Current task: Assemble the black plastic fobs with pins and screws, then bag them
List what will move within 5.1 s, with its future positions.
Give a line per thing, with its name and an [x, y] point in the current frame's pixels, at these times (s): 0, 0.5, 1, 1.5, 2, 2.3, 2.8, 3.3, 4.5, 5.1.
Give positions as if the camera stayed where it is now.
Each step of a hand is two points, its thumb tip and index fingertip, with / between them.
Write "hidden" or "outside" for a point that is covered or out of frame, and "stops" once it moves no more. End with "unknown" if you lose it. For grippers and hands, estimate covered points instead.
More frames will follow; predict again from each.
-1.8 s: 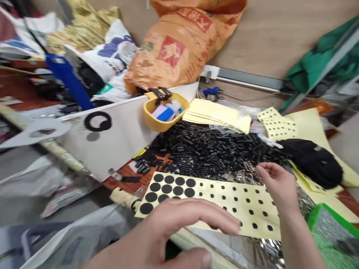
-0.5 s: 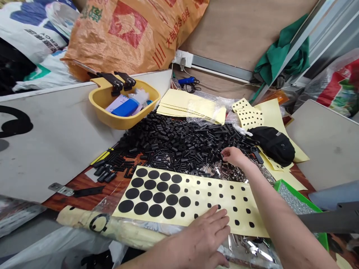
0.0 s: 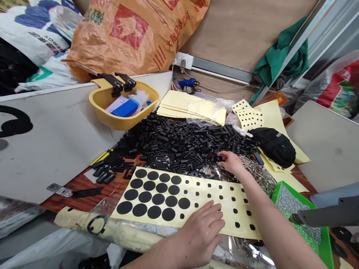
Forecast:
left hand: [222, 241]/[227, 227] [216, 227]/[225, 222] [216, 228]/[224, 225] [217, 229]/[219, 235] [211, 213]/[216, 212] [200, 176]/[197, 174] [196, 171]/[196, 171] [199, 174]/[195, 177] [216, 171]/[216, 166] [216, 169]/[216, 164]
right hand: [218, 160]/[219, 156] [221, 160]/[220, 156] [221, 161]/[221, 157] [218, 168]/[219, 165] [233, 158]/[231, 155] [226, 174]/[225, 170] [230, 173]/[229, 170] [228, 173]/[228, 171] [229, 175]/[231, 171] [227, 174]/[227, 170]

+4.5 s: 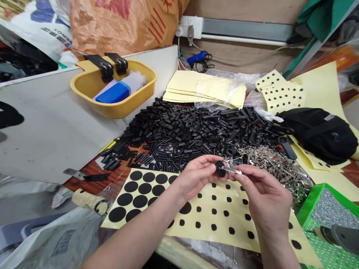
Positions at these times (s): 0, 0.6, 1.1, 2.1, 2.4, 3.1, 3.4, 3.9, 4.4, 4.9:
round black plastic cap: [220, 169] [218, 168] [217, 168] [211, 178] [215, 172] stops
flat metal pin: [231, 170] [228, 169] [226, 169] [216, 174] [222, 173] stops
left hand: [220, 168]/[223, 161] [219, 166]/[222, 159] [218, 166]/[222, 159] [209, 156]/[219, 178] [207, 161]/[225, 170] [217, 165]/[226, 171] [218, 166]/[225, 173] [219, 167]/[226, 171] stops
right hand: [237, 175]/[241, 171] [236, 173]/[237, 168] [234, 176]/[232, 171] [226, 182]/[221, 181] [232, 177]/[227, 175] [229, 176]/[224, 174] [226, 175]/[223, 173] [224, 176]/[224, 174] stops

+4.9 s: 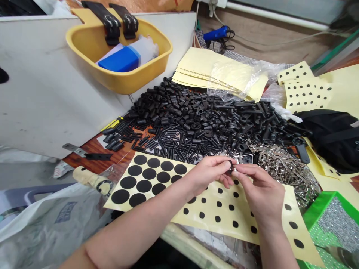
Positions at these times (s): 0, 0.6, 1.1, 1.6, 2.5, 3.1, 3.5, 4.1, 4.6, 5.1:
left hand: [238, 163]/[241, 165] [239, 164]/[241, 168] [238, 165]/[238, 171] [237, 168]/[241, 167] [240, 170]/[241, 166] [238, 171]/[243, 165] [238, 170]/[243, 164] [241, 175]/[246, 165] [240, 174]/[248, 166] [240, 170]/[244, 163]

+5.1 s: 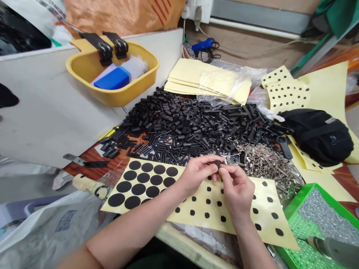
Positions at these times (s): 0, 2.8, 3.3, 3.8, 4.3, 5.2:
round black plastic cap: [218, 164] hidden [231, 205] [226, 204] [219, 201] [217, 201]
black plastic sleeve: hidden [140, 161] [210, 198] stops
left hand: [221, 168]/[226, 162] [141, 166]/[142, 159] [217, 211]/[214, 194] [215, 206]/[217, 195] [213, 203]/[220, 198] [212, 204]/[212, 198]

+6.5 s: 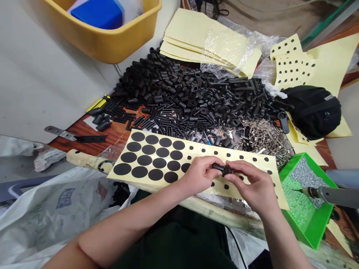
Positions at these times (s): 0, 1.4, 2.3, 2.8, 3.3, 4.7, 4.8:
round black plastic cap: [227, 170] [224, 171] [227, 166] [219, 166] [222, 164] [223, 168] [223, 168]
black plastic sleeve: [218, 167] [216, 168] [217, 165] [211, 165] [214, 161] [214, 165] [214, 164]
left hand: [219, 172]/[225, 169] [217, 174]/[222, 171] [226, 176]/[225, 160] [221, 175]/[224, 161] [225, 166]/[221, 159] [216, 169]/[215, 164] [217, 169]/[216, 165]
right hand: [226, 174]/[226, 165] [222, 175]/[222, 166] [234, 166]/[231, 168] [225, 167]/[222, 170] [228, 165]/[227, 168] [222, 172]/[223, 163] [223, 172]/[223, 163]

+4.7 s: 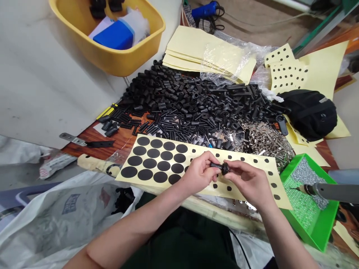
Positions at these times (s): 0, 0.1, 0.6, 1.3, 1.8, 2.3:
round black plastic cap: [225, 169] [225, 169] [223, 166] [222, 164] stops
left hand: [218, 170]/[217, 166] [219, 170]/[218, 166] [222, 167]/[218, 163] [227, 168]/[224, 160] [225, 166]/[221, 161] [222, 164]/[224, 159]
right hand: [224, 173]/[224, 164] [225, 172]/[225, 164] [224, 170]/[223, 161] [229, 164]/[226, 164] stops

